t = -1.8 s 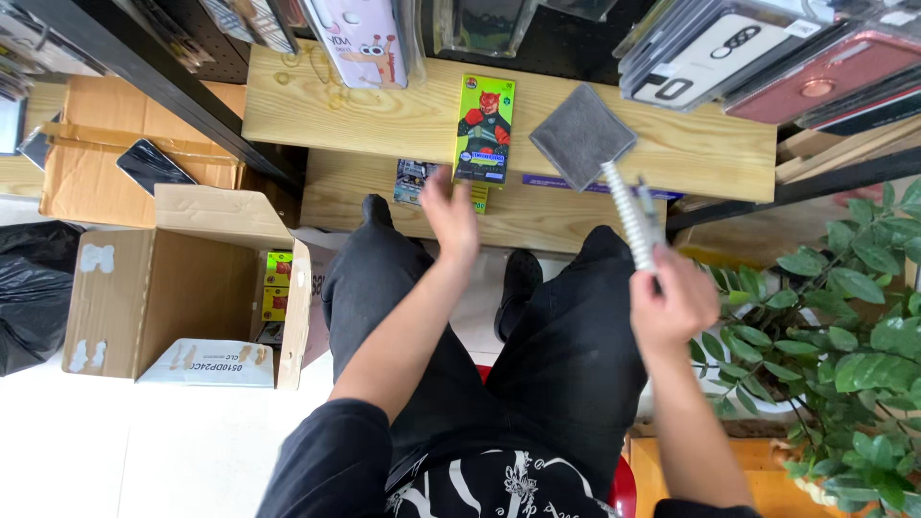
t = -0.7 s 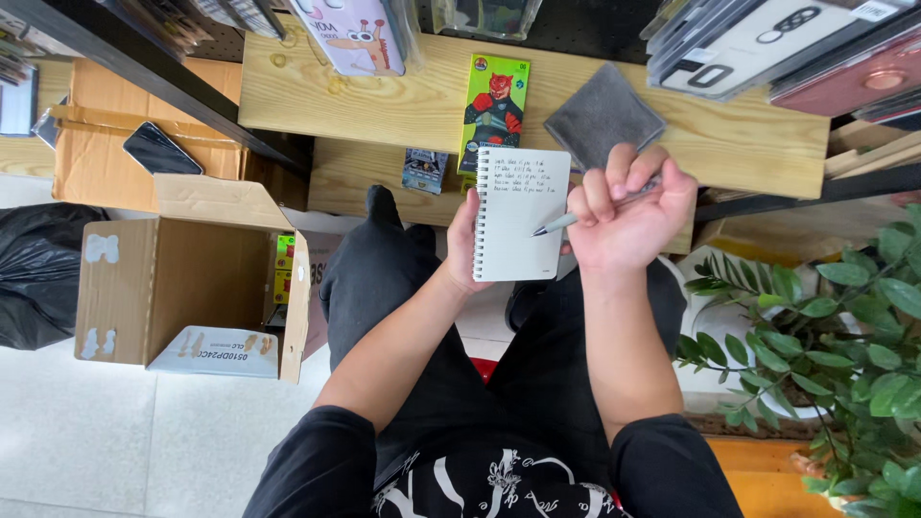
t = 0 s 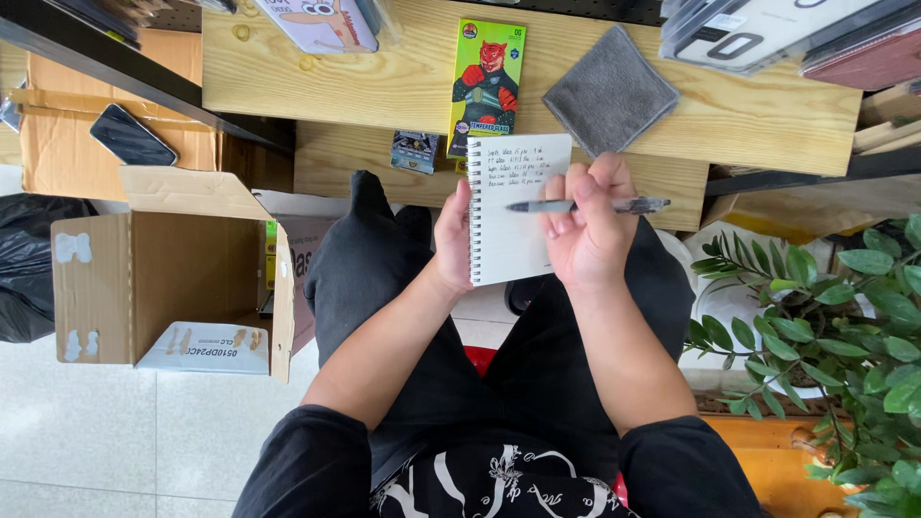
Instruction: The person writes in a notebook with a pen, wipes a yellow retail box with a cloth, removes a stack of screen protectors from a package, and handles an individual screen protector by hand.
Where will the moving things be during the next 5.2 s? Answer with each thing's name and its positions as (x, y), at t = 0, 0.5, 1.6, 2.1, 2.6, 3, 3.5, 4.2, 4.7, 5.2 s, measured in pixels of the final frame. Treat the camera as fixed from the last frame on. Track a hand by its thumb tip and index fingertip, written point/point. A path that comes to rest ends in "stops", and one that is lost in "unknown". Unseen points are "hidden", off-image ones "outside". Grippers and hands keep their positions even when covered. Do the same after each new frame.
clear ballpoint pen: (587, 206) (589, 241) (563, 260) (562, 260) (564, 262) (565, 259) (570, 258) (568, 261) (571, 265) (583, 260)
left hand: (467, 172)/(528, 166) (456, 164)/(541, 175) (463, 184)/(526, 200) (462, 187)/(527, 195) (460, 187)/(529, 191) (463, 185)/(532, 185) (461, 177)/(535, 182) (459, 174)/(534, 180) (466, 184)/(554, 173) (464, 189)/(533, 179)
right hand: (580, 179)/(594, 198) (526, 218)/(536, 218) (509, 217)/(517, 229) (509, 216)/(517, 230) (513, 215)/(522, 232) (516, 212)/(525, 234) (516, 213)/(530, 234) (517, 212)/(530, 235) (520, 213)/(534, 241) (533, 209)/(547, 236)

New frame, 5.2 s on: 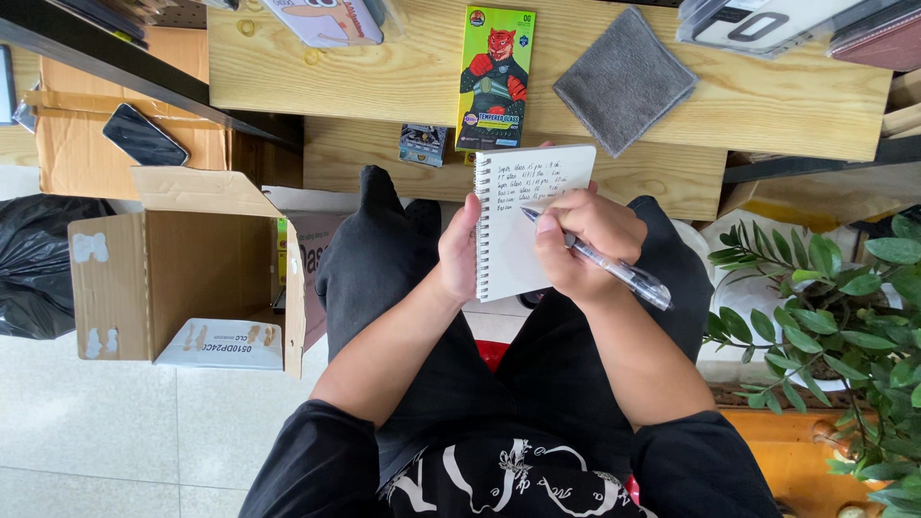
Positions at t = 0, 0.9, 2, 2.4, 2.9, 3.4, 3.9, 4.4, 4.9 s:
white spiral notebook: (530, 220) (527, 221) (527, 224) (528, 224) (472, 200) (408, 175) (425, 184) (449, 200) (452, 195)
clear ballpoint pen: (596, 258) (587, 260) (590, 263) (591, 261) (634, 173) (545, 151) (581, 231) stops
yellow-green screen protector box: (495, 79) (495, 79) (495, 79) (495, 79) (495, 79) (493, 80) (568, 147) (580, 202) (586, 202)
left hand: (472, 185)/(543, 174) (471, 181)/(561, 164) (467, 183)/(545, 172) (468, 189)/(550, 161) (413, 183)/(488, 117) (345, 168)/(395, 99) (359, 179)/(419, 86) (382, 205)/(457, 105) (388, 190)/(466, 111)
right hand: (544, 205)/(559, 233) (534, 208)/(547, 231) (540, 208)/(555, 238) (546, 203)/(555, 237) (620, 122)/(612, 112) (499, 143)/(506, 146) (543, 202)/(563, 175) (544, 192)/(576, 179) (543, 187)/(580, 178)

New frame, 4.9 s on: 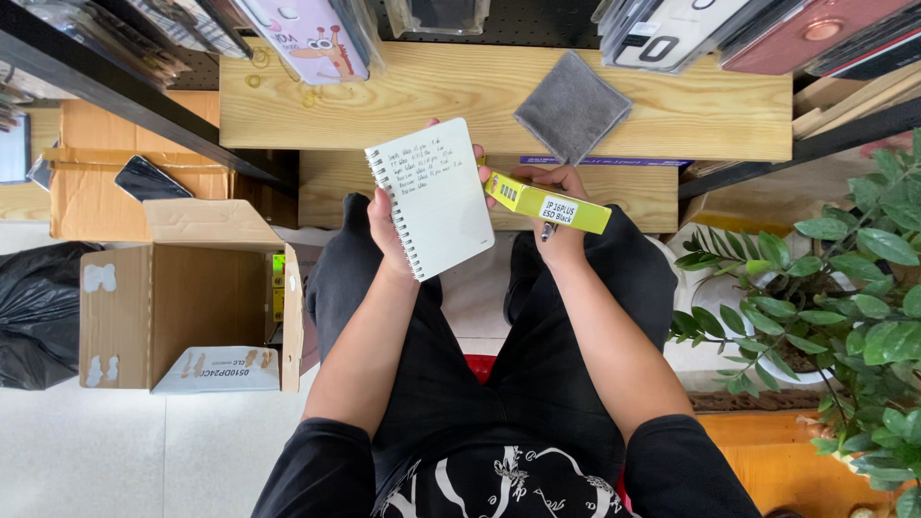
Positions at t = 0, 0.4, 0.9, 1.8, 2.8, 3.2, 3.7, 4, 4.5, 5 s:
white spiral notebook: (432, 197) (430, 188) (429, 191) (391, 167) (458, 201) (473, 211) (476, 214) stops
clear ballpoint pen: (547, 232) (541, 231) (539, 214) (534, 183) (533, 210) (548, 225) (543, 226) (545, 226) (546, 230) (546, 233)
yellow-green screen protector box: (547, 203) (539, 203) (528, 203) (481, 121) (479, 95) stops
left hand: (377, 193)/(439, 130) (376, 171)/(446, 117) (380, 168)/(447, 120) (320, 153)/(388, 105) (402, 175)/(473, 139) (420, 183)/(492, 147) (423, 189)/(502, 148) stops
right hand: (511, 195)/(541, 185) (517, 183)/(543, 179) (527, 181)/(541, 180) (498, 182)/(505, 164) (499, 188)/(481, 182) (490, 196)/(501, 208) (491, 195)/(502, 210) (493, 192)/(507, 213) (497, 195)/(509, 216) (501, 196)/(511, 215)

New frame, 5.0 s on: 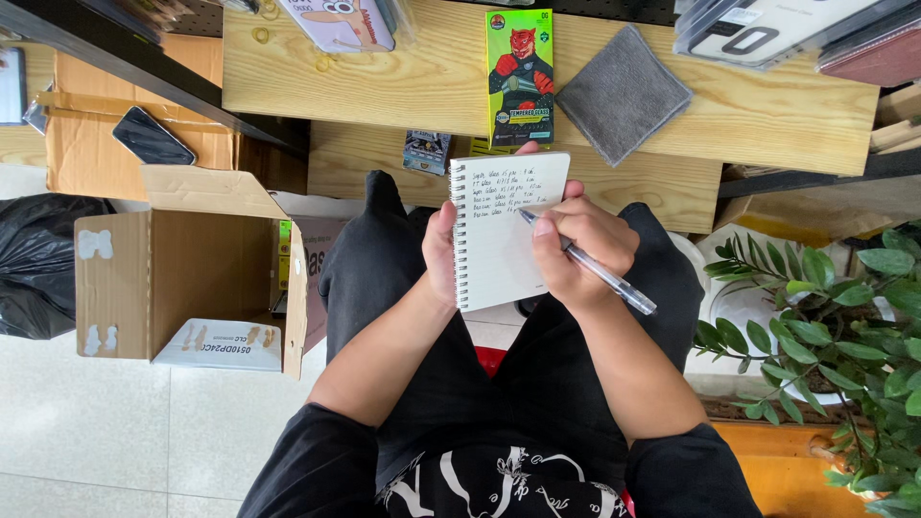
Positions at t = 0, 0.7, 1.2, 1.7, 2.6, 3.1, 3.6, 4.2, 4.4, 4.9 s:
white spiral notebook: (507, 230) (506, 231) (498, 224) (487, 224) (492, 234) stops
clear ballpoint pen: (586, 260) (591, 261) (593, 254) (600, 248) (581, 255) (589, 254) (599, 257) (597, 256) (600, 257) (605, 252)
left hand: (442, 200)/(540, 150) (440, 195)/(537, 149) (438, 193)/(526, 143) (413, 196)/(509, 133) (417, 211)/(520, 143) stops
right hand: (538, 213)/(545, 233) (546, 205)/(558, 238) (546, 206)/(553, 232) (542, 218)/(548, 218) (528, 210)/(538, 228) (537, 207)/(550, 232) (545, 207)/(559, 235) (549, 203)/(564, 237) stops

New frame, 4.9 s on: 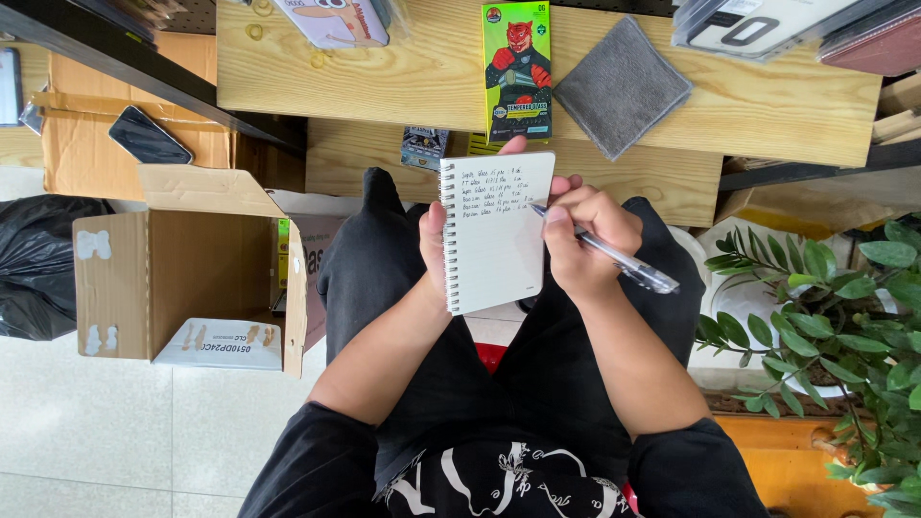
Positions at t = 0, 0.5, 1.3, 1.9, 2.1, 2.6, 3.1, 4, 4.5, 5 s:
white spiral notebook: (495, 232) (493, 229) (492, 211) (706, 136) (760, 114) (710, 161) stops
clear ballpoint pen: (604, 248) (620, 238) (559, 233) (763, 164) (803, 135) (716, 98) stops
yellow-green screen protector box: (518, 72) (518, 72) (518, 72) (518, 72) (520, 75) (514, 86) (428, 231) (388, 329) (190, 360) (189, 383)
open cardboard carton: (194, 276) (194, 276) (194, 276) (194, 276) (194, 276) (194, 276) (194, 276) (235, 299) (205, 322) (205, 322)
left hand: (418, 208)/(523, 138) (417, 205)/(521, 136) (442, 176)/(507, 125) (486, 158)/(476, 146) (500, 131)/(489, 136) (505, 146)/(497, 150) (443, 306)/(432, 279) (268, 403)/(259, 379) (183, 363)/(173, 313) (191, 374)/(147, 366)
right hand: (554, 198)/(568, 232) (559, 199)/(574, 231) (534, 186)/(532, 213) (732, 125)/(731, 138) (784, 107)/(783, 121) (751, 112)/(795, 40) (481, 252)/(476, 235) (437, 357)/(428, 330) (274, 373)/(275, 329) (308, 388)/(291, 366)

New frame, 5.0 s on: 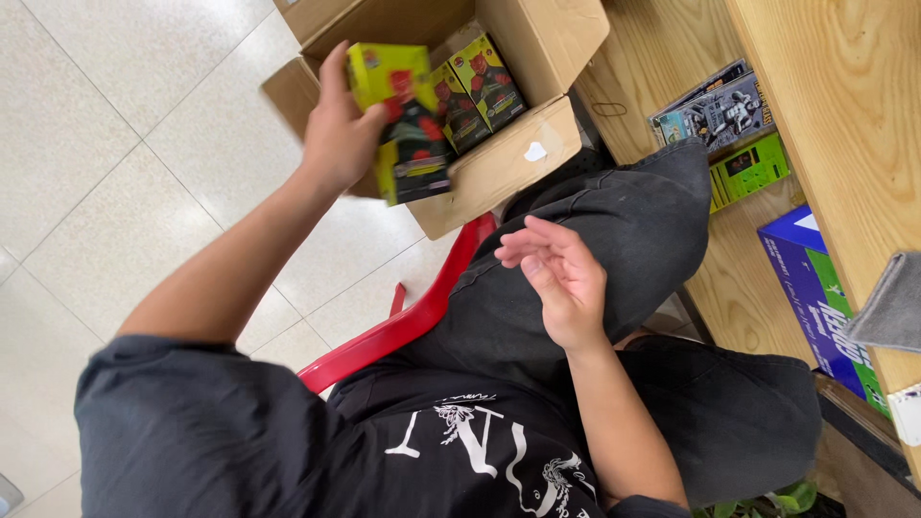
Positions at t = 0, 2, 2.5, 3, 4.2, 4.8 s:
yellow-green screen protector box: (399, 122) (450, 95) (450, 95) (450, 95) (450, 95) hidden
yellow-green screen protector box: (748, 171) (748, 171) (748, 171) (748, 171) (744, 183) (770, 392)
open cardboard carton: (446, 79) (374, 40) (458, 40) (504, 63) stops
left hand: (384, 105)/(347, 47) (461, 120)/(456, 128) (519, 154)/(518, 122) (668, 308)/(714, 263) (682, 275)/(729, 215) (693, 361)/(765, 331)
right hand: (528, 260)/(527, 223) (818, 507)/(755, 480) unknown

